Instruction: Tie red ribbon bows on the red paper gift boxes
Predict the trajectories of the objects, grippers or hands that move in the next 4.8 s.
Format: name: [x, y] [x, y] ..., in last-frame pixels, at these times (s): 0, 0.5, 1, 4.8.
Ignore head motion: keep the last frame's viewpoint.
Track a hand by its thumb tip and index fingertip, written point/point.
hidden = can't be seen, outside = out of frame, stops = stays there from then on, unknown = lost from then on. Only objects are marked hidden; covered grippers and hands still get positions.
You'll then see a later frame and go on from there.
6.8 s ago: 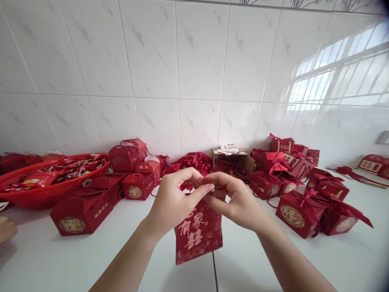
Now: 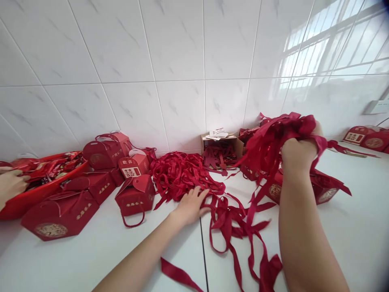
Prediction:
bunch of red ribbons: [277, 146] [260, 180] [237, 193] [227, 193]
left hand: [209, 212]/[209, 194] [146, 159]/[148, 160] [174, 170]/[169, 160] [182, 180]/[180, 179]
right hand: [292, 137]/[289, 127] [261, 163]/[251, 155] [208, 188]/[204, 186] unknown

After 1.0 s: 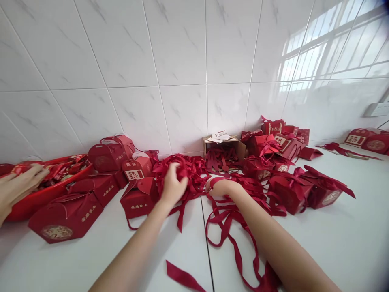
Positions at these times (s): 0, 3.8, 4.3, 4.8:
bunch of red ribbons: [240, 195] [230, 195] [214, 196] [199, 180]
left hand: [178, 172]/[172, 162] [184, 182]/[183, 181] outside/[279, 282] [198, 192]/[190, 186]

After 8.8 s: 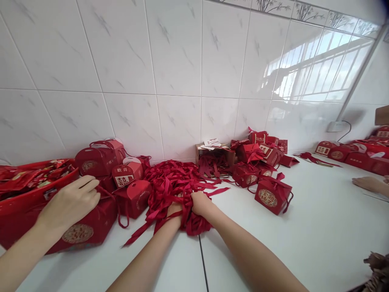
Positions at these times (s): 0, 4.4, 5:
red satin ribbon: hidden [191, 185] [168, 179]
left hand: [186, 197]/[185, 194] [187, 186]/[185, 198] [132, 159]/[114, 184]
right hand: [189, 205]/[191, 200] [192, 183]/[179, 179] [211, 190]/[219, 193]

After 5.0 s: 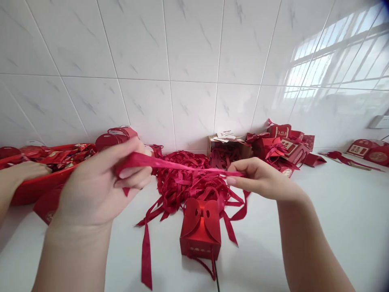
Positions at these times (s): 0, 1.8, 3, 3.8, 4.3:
red gift box with rope handle: [201, 230] [201, 230] [201, 231] [198, 227] [193, 221]
red satin ribbon: [182, 167] [253, 217] [231, 239] [217, 217] [248, 179]
left hand: [143, 143]/[124, 168] [187, 229]/[191, 219] [208, 215]/[211, 214] [198, 175]/[197, 182] [192, 192]/[185, 197]
right hand: [229, 183]/[238, 188] [253, 160]/[246, 151] [231, 219]/[220, 218] [205, 194]/[205, 197] [317, 129]/[299, 140]

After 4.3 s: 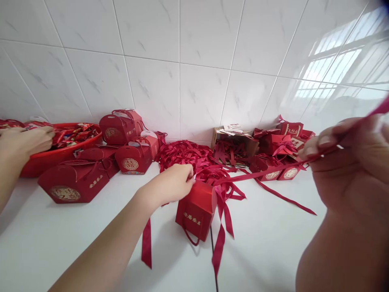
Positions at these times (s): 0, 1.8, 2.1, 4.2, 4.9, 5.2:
red gift box with rope handle: [196, 209] [200, 213] [200, 213] [201, 242] [201, 252] [208, 249]
red satin ribbon: hidden [191, 182] [202, 209] [191, 291] stops
left hand: [197, 181]/[188, 186] [168, 157]/[168, 157] unknown
right hand: [359, 121]/[335, 131] [213, 165]/[220, 175] [239, 184]/[251, 207] unknown

